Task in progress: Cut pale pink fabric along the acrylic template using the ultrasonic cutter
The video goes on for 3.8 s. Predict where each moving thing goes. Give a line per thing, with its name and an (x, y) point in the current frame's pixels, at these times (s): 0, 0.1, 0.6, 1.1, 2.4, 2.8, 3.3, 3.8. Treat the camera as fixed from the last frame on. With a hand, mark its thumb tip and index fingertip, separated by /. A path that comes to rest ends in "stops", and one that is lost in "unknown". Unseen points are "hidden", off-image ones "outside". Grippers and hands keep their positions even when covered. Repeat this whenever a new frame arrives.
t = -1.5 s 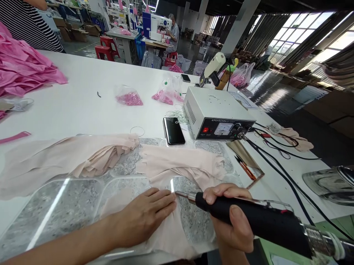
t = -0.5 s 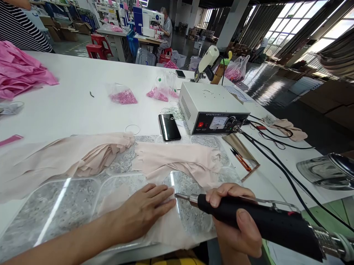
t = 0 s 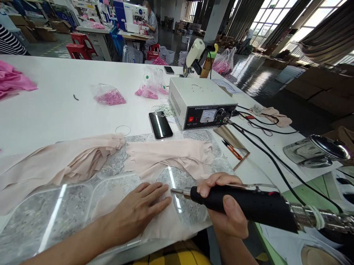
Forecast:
black handheld ultrasonic cutter: (252, 205) (259, 210) (259, 218) (288, 243) (288, 240) (308, 264) (303, 262) (275, 234)
pale pink fabric piece: (147, 227) (147, 227) (148, 227) (151, 228) (151, 220) (150, 208) (141, 207) (136, 207)
left hand: (153, 207)/(170, 200) (152, 207)/(171, 201) (151, 207)/(170, 202) (155, 206)/(172, 202) (162, 216)/(171, 203) (161, 220)/(172, 205) (168, 228)/(176, 209) (167, 230)/(175, 214)
right hand: (227, 196)/(221, 186) (233, 200)/(226, 189) (230, 206)/(222, 197) (261, 232)/(248, 214) (258, 226)/(247, 212) (281, 258)/(266, 236) (282, 255)/(266, 235) (251, 224)/(244, 210)

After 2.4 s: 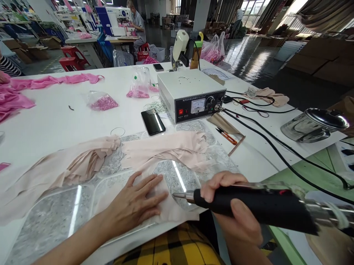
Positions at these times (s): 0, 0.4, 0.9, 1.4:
black handheld ultrasonic cutter: (259, 206) (279, 225) (274, 223) (251, 203)
pale pink fabric piece: (149, 210) (146, 199) (137, 199) (133, 199)
left hand: (159, 206)/(168, 193) (157, 208)/(167, 194) (164, 214)/(172, 198) (165, 217)/(172, 202)
right hand: (234, 198)/(225, 187) (256, 223)/(243, 206) (257, 221)/(243, 205) (230, 198)/(224, 186)

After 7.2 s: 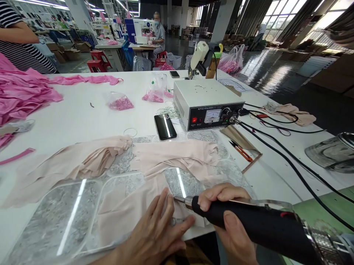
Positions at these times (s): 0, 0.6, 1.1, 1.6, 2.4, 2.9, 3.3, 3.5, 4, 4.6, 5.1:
black handheld ultrasonic cutter: (256, 222) (262, 216) (266, 212) (265, 205) (306, 232) (304, 236) (275, 211) (269, 205) (270, 201) (260, 196) (252, 193)
pale pink fabric piece: (138, 206) (132, 211) (73, 169) hidden hidden hidden hidden hidden hidden hidden hidden
pale pink fabric piece: hidden hidden hidden (172, 153) (112, 198) (93, 204) (100, 197) (97, 196) stops
left hand: (187, 245)/(196, 213) (115, 219)/(129, 201) (131, 175)/(141, 171) (180, 148)/(181, 142) (138, 209)/(132, 222) (160, 218)/(176, 205) (161, 206)/(177, 196) (157, 206)/(173, 194) stops

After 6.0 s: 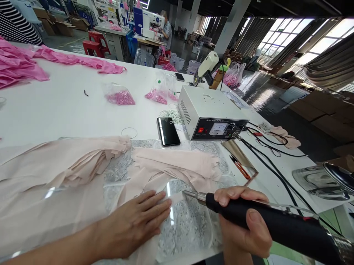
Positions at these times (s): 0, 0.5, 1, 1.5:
black handheld ultrasonic cutter: (267, 219) (255, 219) (262, 233) (270, 237)
right hand: (250, 209)/(245, 199) (237, 209)/(232, 201) (248, 223)/(239, 211) (252, 225)/(243, 213)

